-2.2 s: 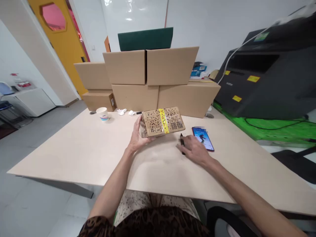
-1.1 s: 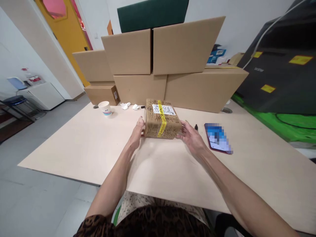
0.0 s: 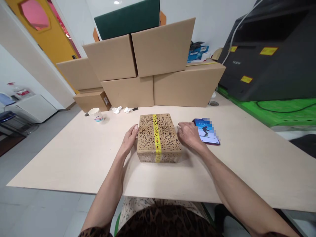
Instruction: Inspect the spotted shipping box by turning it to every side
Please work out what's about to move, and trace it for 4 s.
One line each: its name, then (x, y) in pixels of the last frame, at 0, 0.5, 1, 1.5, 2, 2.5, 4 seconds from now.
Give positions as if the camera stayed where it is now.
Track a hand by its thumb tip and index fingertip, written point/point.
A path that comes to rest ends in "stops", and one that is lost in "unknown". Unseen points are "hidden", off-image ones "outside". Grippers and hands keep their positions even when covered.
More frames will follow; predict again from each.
spotted shipping box with yellow tape: (158, 138) (154, 120) (159, 129) (159, 126) (156, 126) (163, 125) (157, 120)
left hand: (139, 125)/(141, 125) (132, 126)/(137, 115) (122, 123)/(135, 120) (144, 129)/(144, 121) (135, 129)/(134, 116) (150, 133)/(155, 124) (134, 125)/(136, 119)
right hand: (180, 129)/(176, 129) (177, 120)/(171, 114) (186, 117)/(176, 115) (175, 120)/(174, 116) (175, 120)/(171, 117) (172, 123)/(169, 123) (176, 120)/(167, 120)

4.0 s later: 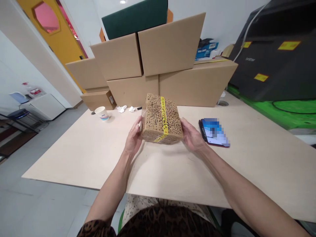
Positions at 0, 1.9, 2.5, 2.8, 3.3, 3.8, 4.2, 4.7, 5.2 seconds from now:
spotted shipping box with yellow tape: (162, 119) (161, 126) (167, 125) (170, 126) (173, 125) (175, 119) (166, 123) (165, 123) (165, 126)
left hand: (139, 124)/(141, 118) (133, 120)/(147, 120) (145, 128)/(144, 116) (142, 124)/(148, 119) (134, 122)/(147, 121) (151, 130)/(151, 128) (143, 124)/(143, 137) (138, 123)/(142, 135) (142, 122)/(147, 130)
right hand: (182, 119)/(173, 120) (191, 112)/(181, 114) (196, 112)/(189, 113) (194, 112)/(186, 112) (212, 106)/(194, 108) unknown

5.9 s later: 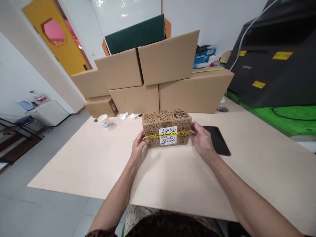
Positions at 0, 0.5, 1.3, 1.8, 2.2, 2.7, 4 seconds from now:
spotted shipping box with yellow tape: (167, 128) (166, 132) (168, 132) (169, 139) (167, 140) stops
left hand: (149, 141)/(148, 128) (147, 136)/(145, 129) (144, 133)/(149, 136) (140, 132)/(146, 138) (144, 133)/(145, 134) (142, 131)/(145, 132) (140, 131)/(147, 133)
right hand: (194, 122)/(189, 123) (199, 119)/(191, 121) (193, 122)/(190, 125) (191, 122)/(188, 127) (191, 122)/(189, 126) (221, 132)/(218, 132) unknown

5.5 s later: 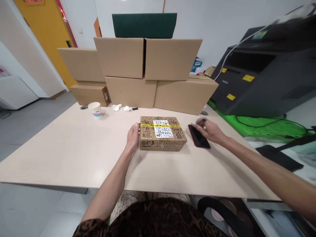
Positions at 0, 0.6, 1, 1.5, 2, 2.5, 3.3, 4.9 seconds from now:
spotted shipping box with yellow tape: (162, 133) (161, 134) (160, 133) (160, 133) (160, 133) (160, 133) (163, 133) (159, 125)
black marker pen: (201, 122) (184, 123) (179, 124) (178, 123) (175, 125) (179, 124) (191, 133) (183, 141)
left hand: (138, 122)/(143, 125) (141, 123)/(143, 124) (147, 129)/(141, 121) (146, 130)/(141, 121) (146, 130)/(141, 121) (146, 129)/(141, 121) (146, 128)/(142, 120) (133, 122)/(136, 115)
right hand: (194, 125)/(196, 127) (172, 121)/(172, 123) (165, 125)/(170, 130) (165, 123)/(169, 128) (161, 126)/(167, 131) (166, 125)/(171, 130) (187, 133)/(185, 132) (190, 122)/(173, 122)

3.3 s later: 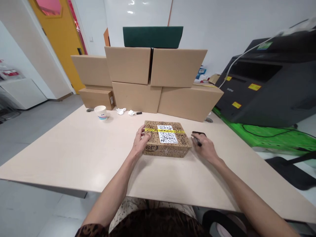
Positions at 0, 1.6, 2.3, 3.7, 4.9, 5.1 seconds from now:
spotted shipping box with yellow tape: (167, 138) (163, 130) (165, 125) (168, 125) (163, 130) (163, 128)
black marker pen: (197, 140) (188, 147) stops
left hand: (151, 133)/(146, 125) (138, 126)/(141, 119) (143, 127)/(144, 120) (142, 128)/(141, 121) (138, 126)/(141, 123) (134, 124)/(140, 122)
right hand: (192, 139)/(190, 138) (196, 129)/(178, 128) (194, 129)/(183, 128) (199, 126)/(188, 125) (192, 129)/(185, 128) (194, 129)/(186, 128)

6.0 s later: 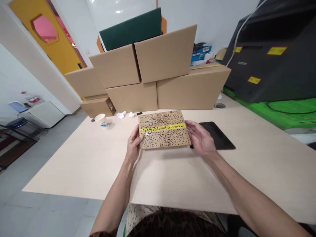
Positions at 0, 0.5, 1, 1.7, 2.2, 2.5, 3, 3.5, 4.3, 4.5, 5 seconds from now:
spotted shipping box with yellow tape: (164, 130) (162, 129) (164, 131) (165, 127) (162, 127) (163, 122) (160, 124) (171, 134) (163, 133) (161, 131) (157, 126)
left hand: (142, 135)/(140, 124) (138, 131)/(140, 124) (133, 129)/(138, 127) (140, 133)/(142, 128) (138, 130)/(142, 129) (131, 130)/(131, 122) (130, 131)/(136, 123) (136, 131)/(145, 128) (139, 136)/(139, 125) (134, 136)/(136, 127) (138, 131)/(141, 129)
right hand: (196, 123)/(190, 121) (194, 123)/(189, 123) (197, 122)/(191, 123) (199, 121)/(194, 122) (194, 123)/(190, 124) (191, 123)/(183, 125) (180, 131)/(179, 128) (193, 125)/(181, 125) (202, 122)/(187, 120) (202, 122)/(188, 122) (182, 131)/(175, 129)

